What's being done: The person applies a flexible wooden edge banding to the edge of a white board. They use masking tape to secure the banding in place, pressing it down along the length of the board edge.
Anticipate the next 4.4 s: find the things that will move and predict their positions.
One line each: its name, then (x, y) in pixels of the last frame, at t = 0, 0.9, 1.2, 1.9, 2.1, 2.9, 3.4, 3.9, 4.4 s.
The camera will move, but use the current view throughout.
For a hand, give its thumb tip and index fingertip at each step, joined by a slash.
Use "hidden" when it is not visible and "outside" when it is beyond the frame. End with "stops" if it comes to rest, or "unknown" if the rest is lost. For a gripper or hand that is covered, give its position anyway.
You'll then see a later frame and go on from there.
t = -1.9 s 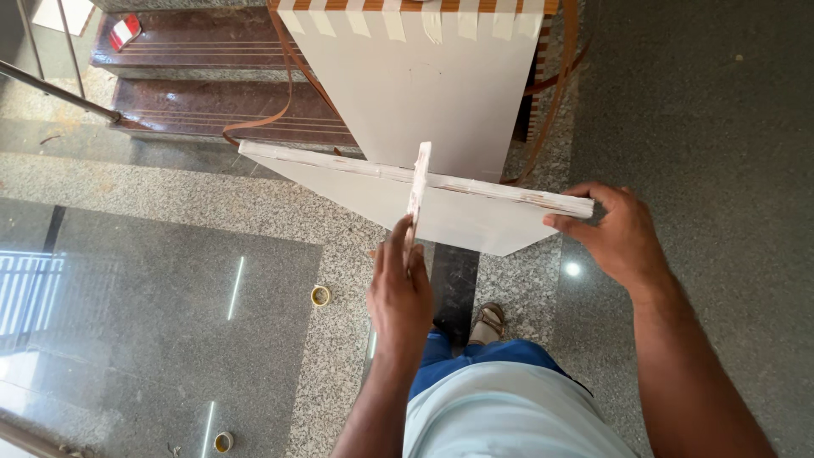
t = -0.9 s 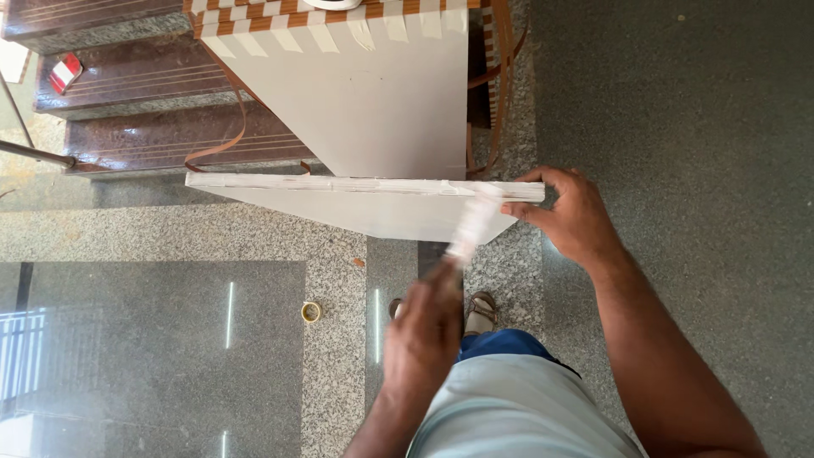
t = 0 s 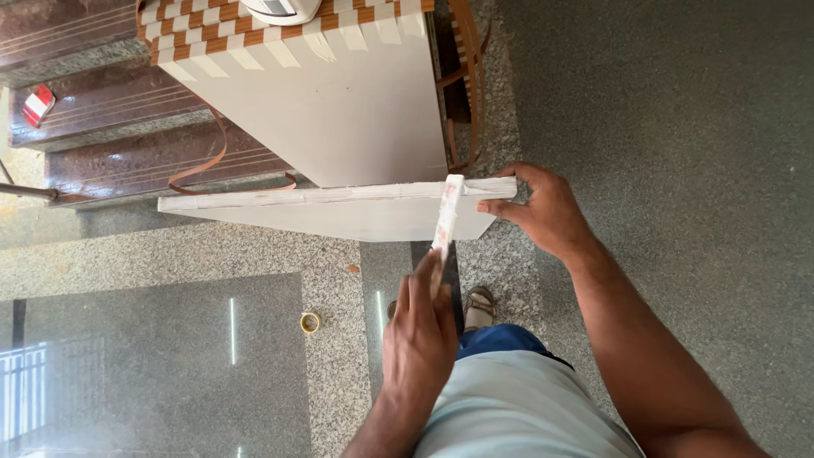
white board: (362, 211) (355, 209) (382, 213) (379, 217) (380, 217) (354, 203) (378, 188) (363, 190) (362, 201)
wooden glue spreader stick: (441, 239) (521, 237) (358, 230) (316, 227) (243, 224) outside outside stops
left hand: (442, 290)/(429, 254) (495, 291)/(496, 254) (357, 276)/(347, 248) (311, 267)/(310, 244) (255, 260)/(237, 240) outside outside (237, 303)/(251, 282) outside
right hand: (483, 209)/(490, 191) (482, 205)/(492, 187) (493, 208)/(502, 193) (498, 211)/(507, 199) (502, 211)/(513, 195) (476, 190)/(496, 170) (480, 170)/(517, 149) (474, 172)/(519, 143) (458, 185)/(518, 153)

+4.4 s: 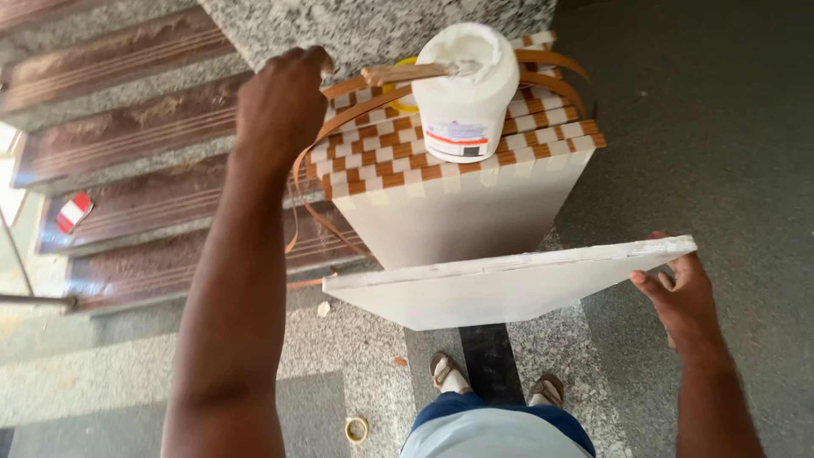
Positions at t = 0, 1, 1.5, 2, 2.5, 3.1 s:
white board: (496, 290) (488, 292) (502, 294) (520, 297) (530, 308) (543, 309)
wood-grain edge banding strip: (295, 226) (254, 248) (284, 428) (269, 283) (506, 334) (472, 324)
left hand: (308, 89)/(327, 62) (61, 259)/(52, 247) outside outside (541, 413)/(551, 386) (491, 389)/(486, 391)
right hand: (624, 274)/(657, 237) (748, 243)/(658, 236) (742, 247)/(662, 243) (780, 239)/(674, 219) (803, 241)/(685, 224) (659, 278)/(705, 220)

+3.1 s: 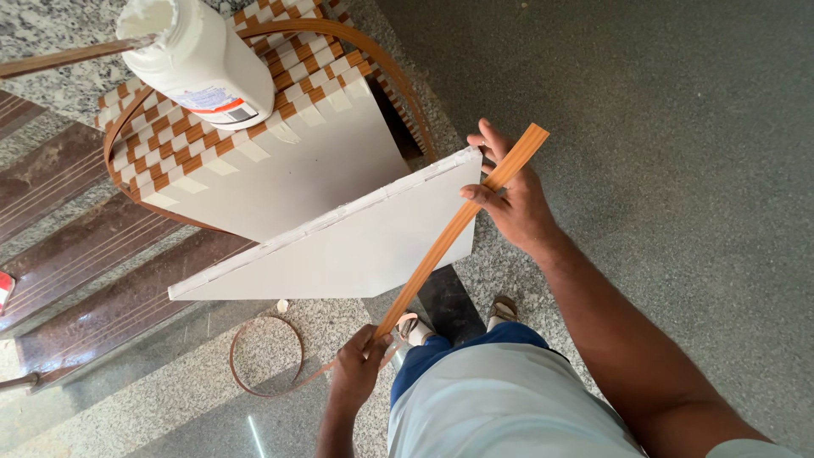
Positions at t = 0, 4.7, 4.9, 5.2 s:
white board: (362, 248) hidden (408, 233) (401, 224)
wood-grain edge banding strip: (413, 286) hidden (369, 210) (380, 194)
left hand: (386, 338)/(385, 341) (320, 289)/(268, 255) (313, 282)/(258, 257) (358, 266)/(322, 221)

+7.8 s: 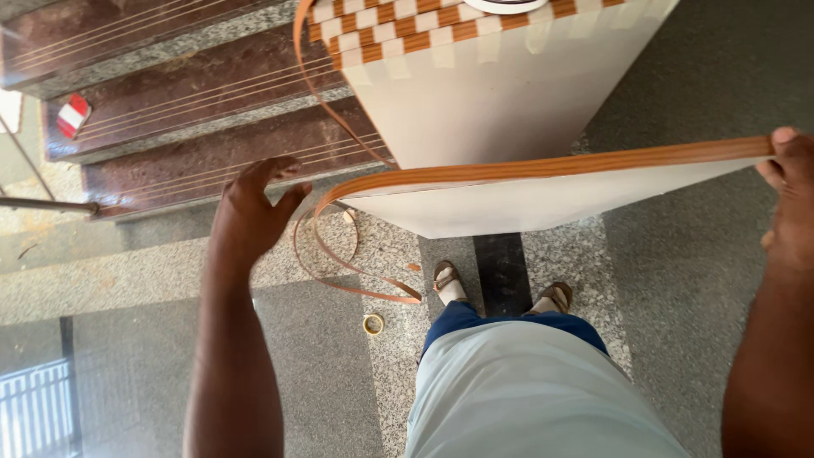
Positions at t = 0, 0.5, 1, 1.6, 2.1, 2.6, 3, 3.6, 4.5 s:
white board: (528, 201) (523, 198) (522, 198) (511, 192) (524, 196) (523, 198) (517, 196) (529, 179) (383, 192)
wood-grain edge banding strip: (394, 178) (401, 174) (382, 185) (378, 179) (384, 181) (384, 186) (383, 184) (377, 177) (368, 197)
left hand: (308, 181)/(295, 158) (379, 186)/(372, 166) (348, 198)/(347, 186) (336, 195)/(338, 188) (330, 199)/(331, 192) (332, 202)/(332, 195) (337, 197)/(336, 193) (344, 191)/(344, 184) (379, 303)/(381, 308)
right hand: (790, 136)/(784, 143) (768, 127)/(764, 130) unknown

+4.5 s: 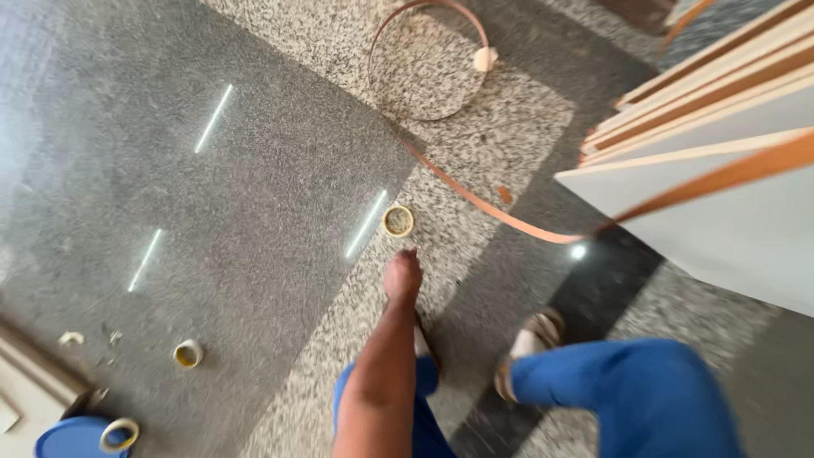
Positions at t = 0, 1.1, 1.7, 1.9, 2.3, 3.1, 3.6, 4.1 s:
white board: (725, 223) outside outside outside outside outside outside outside
wood-grain edge banding strip: (661, 201) outside outside outside outside outside outside outside
masking tape roll: (398, 221) outside outside outside outside outside outside outside
left hand: (413, 253)/(409, 256) outside outside outside outside outside outside outside
right hand: (622, 289)/(683, 239) outside outside outside outside outside outside outside

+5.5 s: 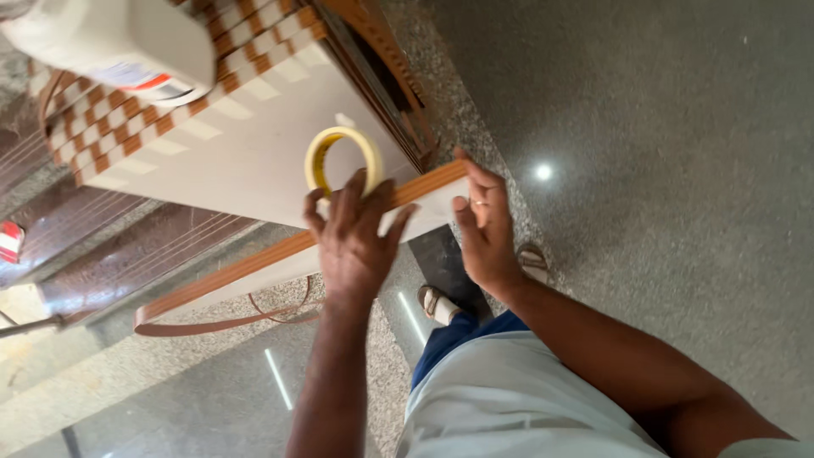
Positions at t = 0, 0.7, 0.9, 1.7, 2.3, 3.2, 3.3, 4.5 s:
white board: (312, 257) (396, 216) (394, 217) (368, 230) (347, 238) (321, 242) (305, 255) (317, 261)
wood-grain edge banding strip: (203, 284) (234, 272) (228, 272) (207, 267) (198, 271) (199, 276) (167, 293) (180, 303)
masking tape roll: (343, 163) (340, 164) (338, 165) (120, 273) (112, 257) (157, 314) (355, 277) (451, 238)
left hand: (415, 208)/(388, 182) (405, 204)/(381, 188) (403, 205)/(377, 191) (182, 298)/(168, 278) (176, 296)/(169, 278) (190, 352)/(169, 332) (354, 317)/(346, 294) (471, 271)/(454, 253)
right hand: (456, 200)/(463, 163) (456, 184)/(443, 158) (451, 183)/(438, 159) (495, 156)/(486, 137) (497, 149)/(492, 133) (444, 178)/(438, 156) (437, 189)/(429, 155) (467, 210)/(451, 160)

